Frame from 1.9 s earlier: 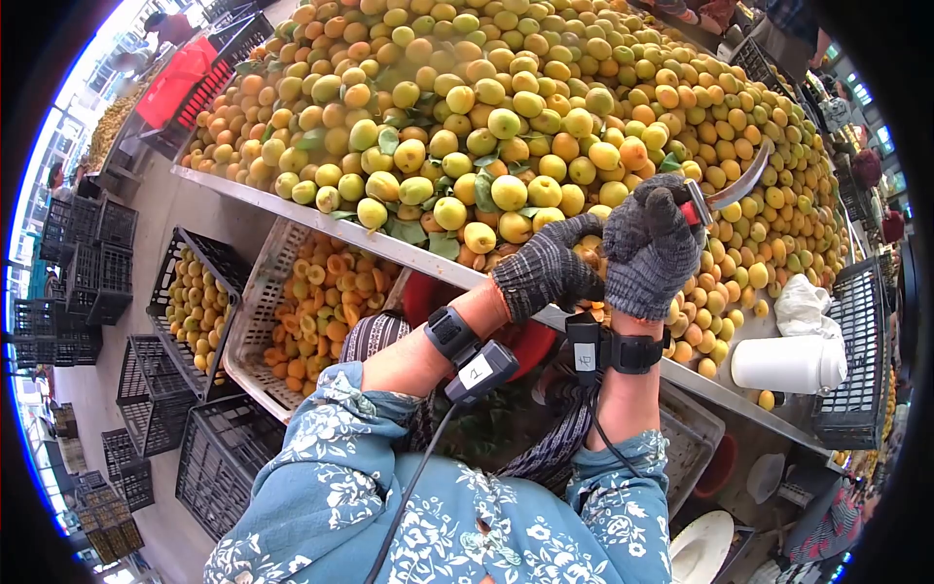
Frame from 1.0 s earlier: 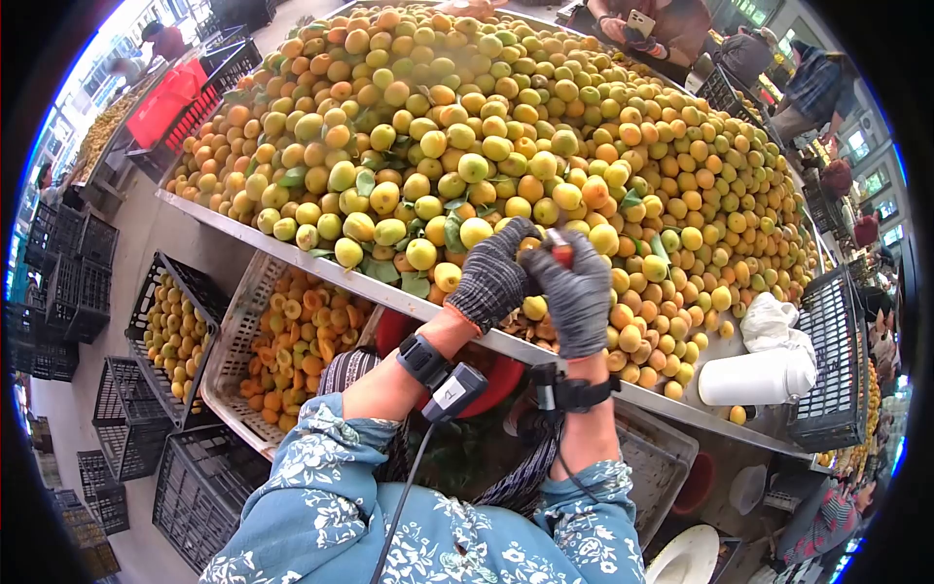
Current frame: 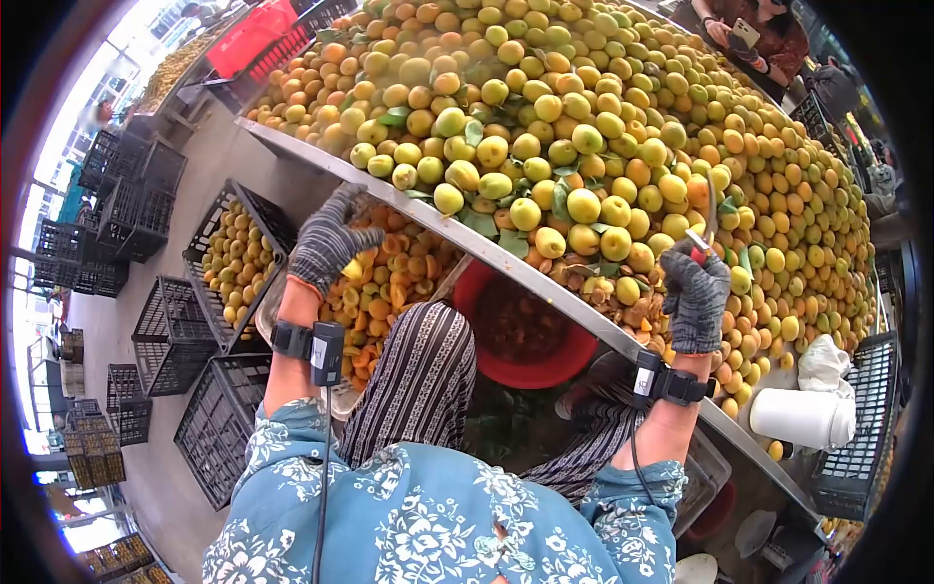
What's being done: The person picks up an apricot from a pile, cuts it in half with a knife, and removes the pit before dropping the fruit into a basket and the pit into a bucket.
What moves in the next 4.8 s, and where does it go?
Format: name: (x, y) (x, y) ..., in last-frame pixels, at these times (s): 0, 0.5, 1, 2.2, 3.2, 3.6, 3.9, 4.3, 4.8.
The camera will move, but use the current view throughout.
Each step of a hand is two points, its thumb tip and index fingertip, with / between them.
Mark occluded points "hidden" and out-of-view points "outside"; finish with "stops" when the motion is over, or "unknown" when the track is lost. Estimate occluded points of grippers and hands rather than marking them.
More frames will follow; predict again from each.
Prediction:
curved knife with red handle: (700, 244) (733, 256) (750, 252) (663, 223) (689, 243) (624, 240) (631, 240) (616, 240) (631, 231)
yellow-orange apricot: hidden hidden hidden (597, 170) (606, 188) (606, 184) (609, 182) (602, 176) (619, 195)
left hand: (387, 234)/(377, 193) (635, 172)/(632, 163) (655, 187)/(642, 155) (589, 178)/(605, 158) (612, 210)/(616, 169) (607, 191)/(622, 175) (608, 184)/(619, 166) (621, 188)/(623, 162) (629, 194)/(635, 191)
right hand: (672, 252)/(674, 251) (705, 259)/(702, 260) (722, 254)/(719, 256) (666, 231)/(644, 227) (677, 241)/(678, 244) (627, 242)/(610, 245) (633, 243)/(616, 245) (616, 245)/(599, 245) (624, 236)/(611, 236)

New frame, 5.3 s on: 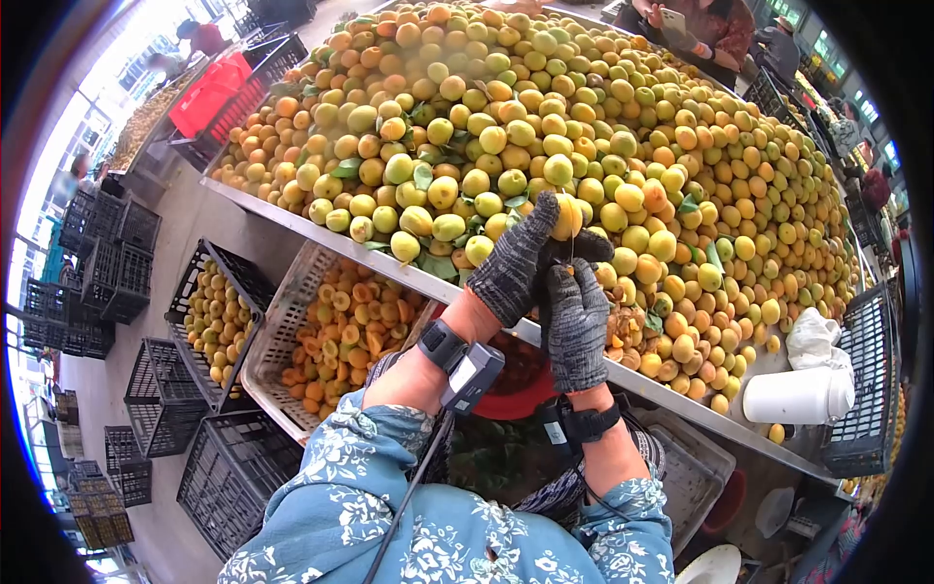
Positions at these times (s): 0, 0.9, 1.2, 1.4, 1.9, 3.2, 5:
curved knife with red handle: (571, 263) (589, 260) (586, 266) (591, 261) (577, 267) (582, 271) (569, 271)
yellow-orange apricot: (563, 216) (580, 237) (573, 235) (580, 237) (565, 230) (567, 241) (571, 243)
left hand: (548, 203)/(582, 220) (576, 248)/(580, 222) (566, 246)/(576, 217) (570, 231)/(577, 224) (560, 243)/(560, 223) (559, 236)/(560, 213) (548, 287)/(569, 236)
right hand: (557, 269)/(548, 269) (580, 266)/(570, 263) (578, 270)/(565, 271) (577, 268)/(566, 267) (565, 299)/(563, 274) (565, 296)/(578, 267) (545, 305)/(556, 274)

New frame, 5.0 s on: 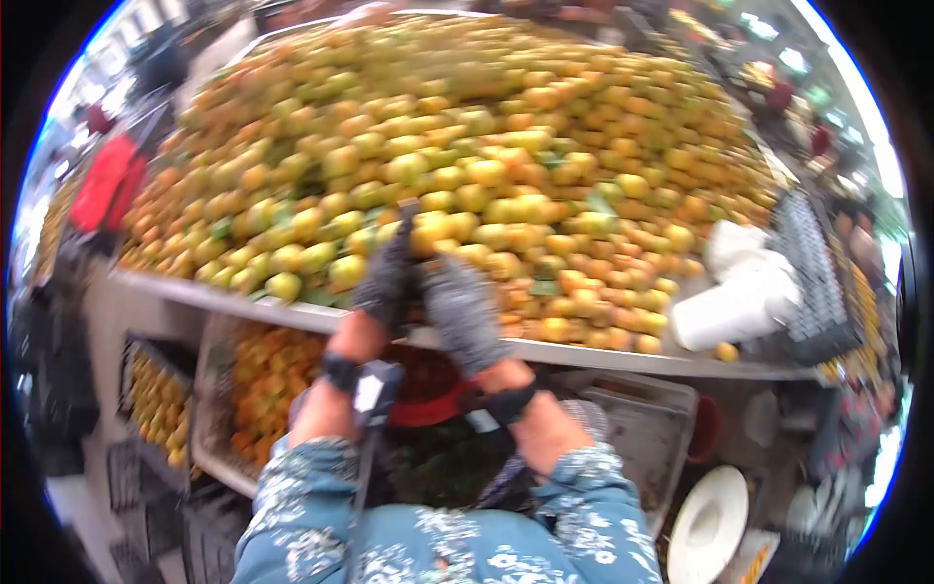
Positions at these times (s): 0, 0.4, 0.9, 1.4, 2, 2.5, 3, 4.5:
curved knife with red handle: (433, 263) (431, 260) (436, 255) (430, 246) (413, 250) (431, 247) (419, 252) (462, 232)
yellow-orange apricot: (422, 237) (424, 234) (418, 230) (413, 227) (414, 229) (419, 229) (408, 236) (441, 233)
left hand: (413, 286)/(416, 231) (420, 221)/(441, 221) (403, 215)/(418, 212) (410, 237)/(415, 214) (399, 214)/(422, 215) (421, 238)/(422, 214) (406, 236)/(409, 222) (428, 231)/(446, 225)
right hand: (419, 303)/(422, 270) (427, 272)/(437, 247) (438, 267)/(436, 263) (433, 266)/(438, 244) (417, 260)/(415, 257) (430, 258)/(414, 247) (423, 266)/(427, 260) (443, 253)/(446, 236)

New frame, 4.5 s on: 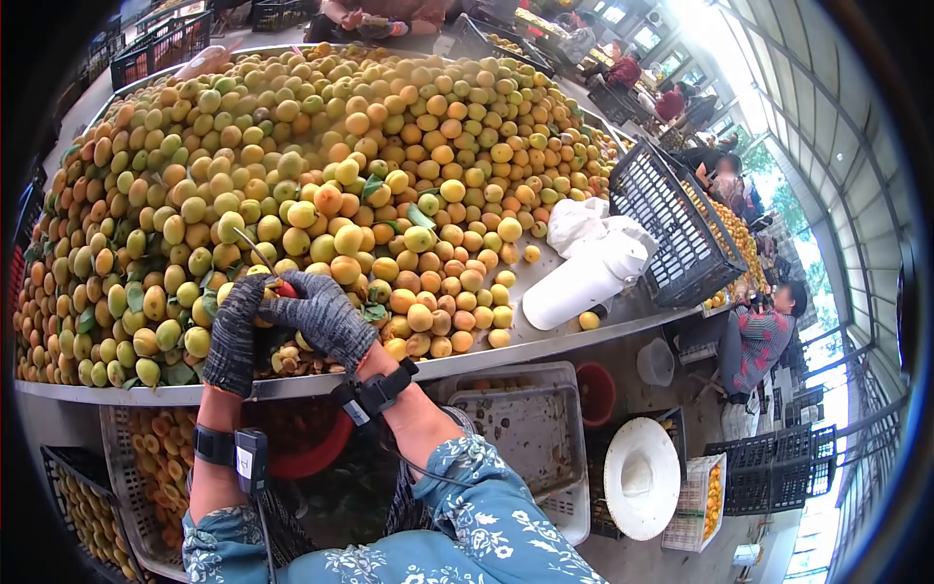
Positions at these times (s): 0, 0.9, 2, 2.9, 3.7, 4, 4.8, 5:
curved knife with red handle: (279, 283) (297, 266) (345, 230) (280, 260) (351, 226) (367, 228) (395, 231) (386, 244)
yellow-orange apricot: (263, 288) (271, 307) (300, 323) hidden (303, 335) (308, 336) (321, 324) (311, 320)
left hand: (253, 288)/(268, 278) (275, 339)/(257, 301) (321, 343)/(322, 304) (306, 369)/(314, 351) (317, 367)/(319, 336) (317, 370)/(322, 334) (329, 350)/(333, 312) (307, 352)/(311, 325)
right hand: (264, 309)/(267, 290) (280, 310)/(276, 286) (302, 251)/(306, 232) (260, 284)/(265, 261) (312, 238)/(316, 238) (337, 234)/(337, 240) (365, 229)/(361, 243) (375, 232)/(368, 256)

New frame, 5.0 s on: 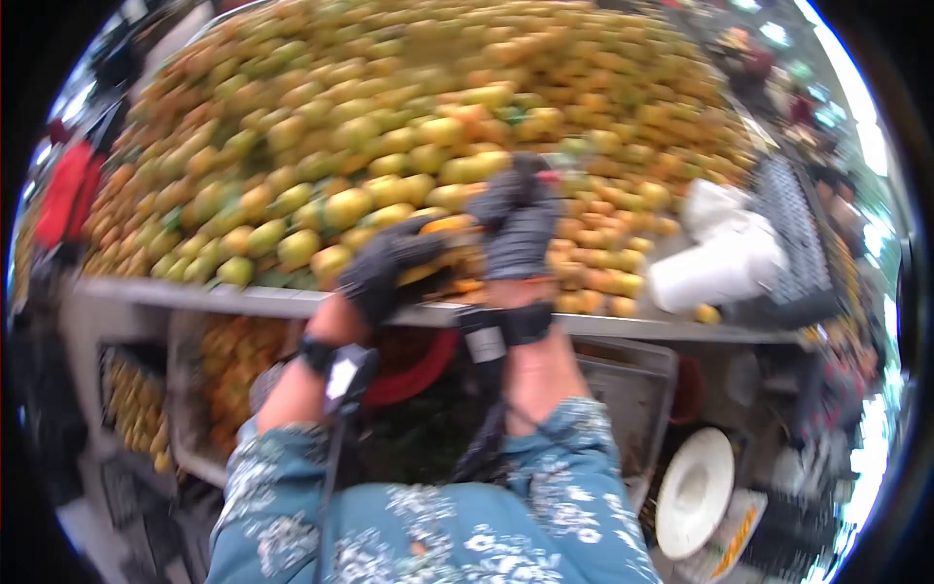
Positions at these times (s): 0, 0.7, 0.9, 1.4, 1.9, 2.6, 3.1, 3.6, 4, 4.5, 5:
curved knife with red handle: (546, 175) (558, 161) (539, 159) (517, 165) (524, 171) (502, 159) (472, 170) (462, 178) (458, 210) (392, 215) (437, 172)
yellow-orange apricot: (442, 241) (441, 253) (441, 253) (440, 253) (445, 245) (429, 265) (421, 245) (375, 211) (211, 273) hidden hidden
left hand: (430, 276)/(442, 246) (463, 284)/(466, 250) (464, 287)/(466, 252) (455, 282)/(458, 242) (459, 271)/(452, 234) (450, 279)/(454, 248) (424, 214)/(423, 205) (358, 197)/(373, 192) (213, 277)/(212, 257) (203, 262)/(211, 251) (371, 182)/(397, 181)
right hand: (535, 159)/(523, 184) (507, 157)/(504, 150) (483, 161)/(485, 151) (486, 162)/(476, 171) (499, 162)/(491, 175) (449, 174)/(456, 170) (443, 177)/(445, 183) (435, 208)/(425, 198) (445, 232)/(447, 226) (392, 235)/(396, 202) (403, 206)/(406, 159)

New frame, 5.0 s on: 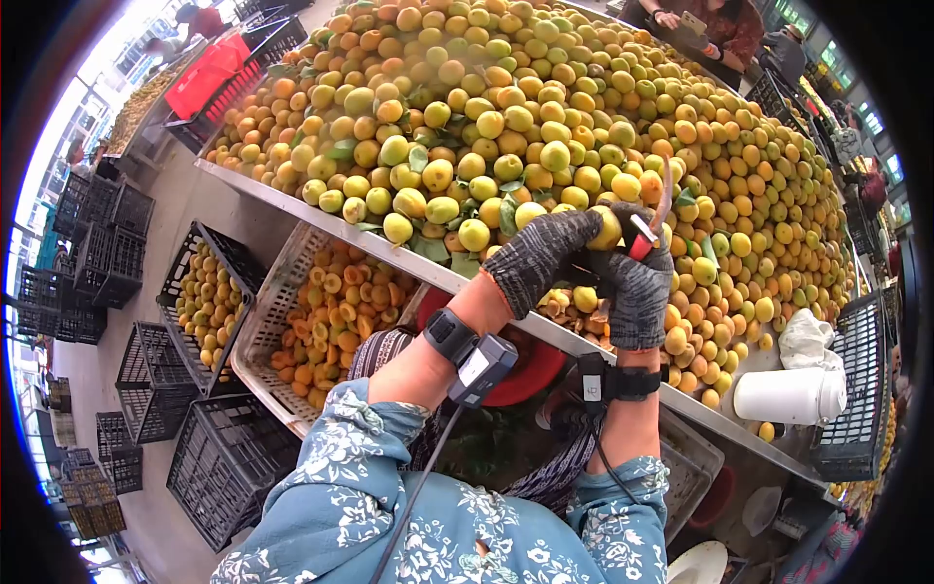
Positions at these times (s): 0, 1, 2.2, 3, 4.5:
curved knife with red handle: (645, 234) (574, 259) (574, 243) (574, 250) (553, 254)
yellow apricot: (601, 228) (540, 208) (563, 221) (562, 223) (542, 225)
left hand: (591, 217)/(604, 223) (545, 215)/(553, 194) (557, 220)/(567, 203) (563, 218)/(573, 211) (532, 196)/(550, 203)
right hand: (609, 249)/(622, 210) (566, 267)/(555, 265) (562, 251)/(547, 246) (564, 253)/(552, 251) (539, 259)/(543, 248)

